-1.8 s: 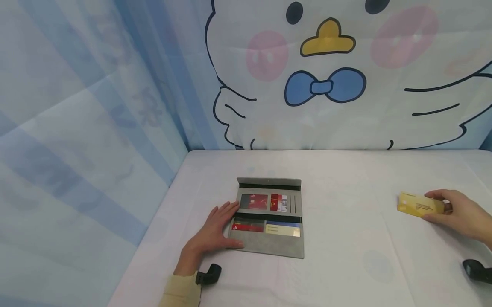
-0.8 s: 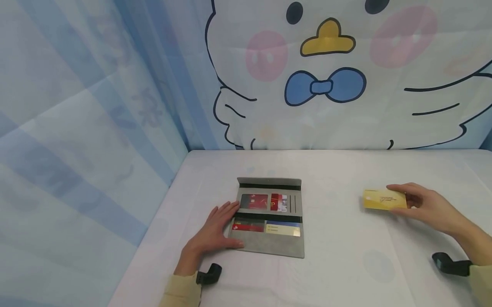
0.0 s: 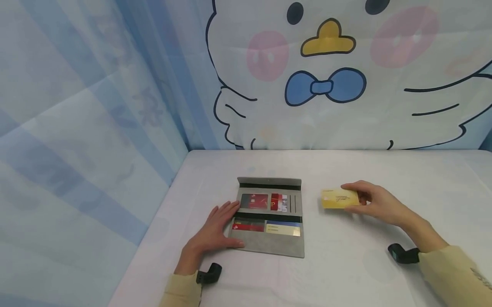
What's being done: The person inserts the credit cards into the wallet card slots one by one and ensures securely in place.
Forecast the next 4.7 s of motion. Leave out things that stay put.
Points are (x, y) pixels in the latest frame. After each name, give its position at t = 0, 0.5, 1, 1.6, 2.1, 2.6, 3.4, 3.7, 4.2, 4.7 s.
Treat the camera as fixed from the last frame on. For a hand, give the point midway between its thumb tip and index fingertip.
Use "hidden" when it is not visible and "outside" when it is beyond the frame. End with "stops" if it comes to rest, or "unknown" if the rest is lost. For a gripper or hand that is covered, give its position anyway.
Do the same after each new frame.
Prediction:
yellow credit card: (341, 199) (315, 204) (305, 207) (303, 203) (302, 201) (302, 202) (303, 202) (303, 203) (304, 206) (303, 208)
right hand: (343, 198) (318, 202) (306, 204) (304, 202) (304, 199) (304, 199) (303, 200) (304, 201) stops

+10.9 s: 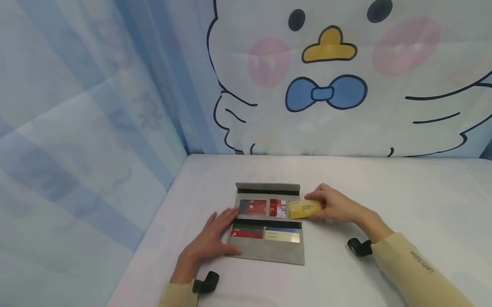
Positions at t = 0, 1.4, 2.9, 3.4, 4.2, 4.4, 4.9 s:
yellow credit card: (305, 208) (305, 209) (300, 209) (298, 209) (294, 209) stops
right hand: (308, 207) (307, 209) (299, 209) (305, 209) (299, 209) (296, 208) (293, 208)

